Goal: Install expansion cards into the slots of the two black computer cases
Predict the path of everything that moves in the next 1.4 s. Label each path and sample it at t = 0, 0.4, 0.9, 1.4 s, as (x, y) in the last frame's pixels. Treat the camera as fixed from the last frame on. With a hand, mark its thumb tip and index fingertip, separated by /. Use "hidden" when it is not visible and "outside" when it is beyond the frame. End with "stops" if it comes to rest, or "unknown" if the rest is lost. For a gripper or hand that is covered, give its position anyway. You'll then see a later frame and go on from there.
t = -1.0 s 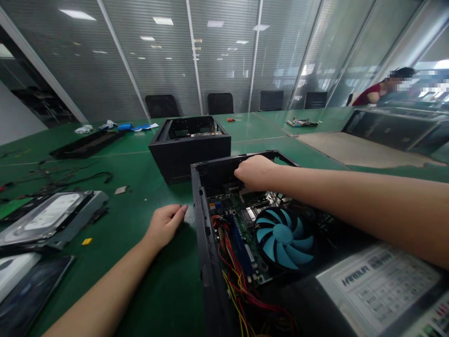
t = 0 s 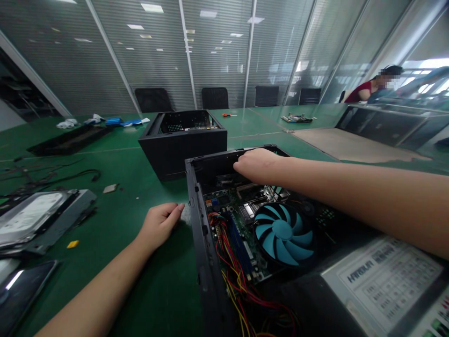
right hand: (247, 172)/(243, 174) (244, 178)/(228, 175) (243, 179)/(227, 182) (241, 178)/(227, 179)

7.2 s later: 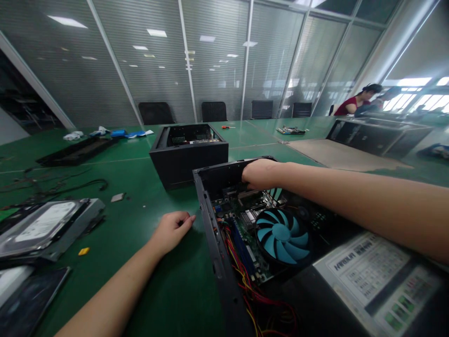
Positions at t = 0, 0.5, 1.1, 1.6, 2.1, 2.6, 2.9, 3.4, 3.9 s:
black computer case with blue fan: (303, 251) (304, 244) (305, 235) (296, 185) (280, 157) (278, 153) stops
left hand: (195, 218)/(188, 229) (195, 218)/(188, 229) (190, 221)/(179, 234) (193, 220)/(184, 233) (193, 219)/(183, 232) (192, 219)/(186, 229) (192, 221)/(190, 226) (202, 218)/(206, 205) (203, 151)/(185, 148)

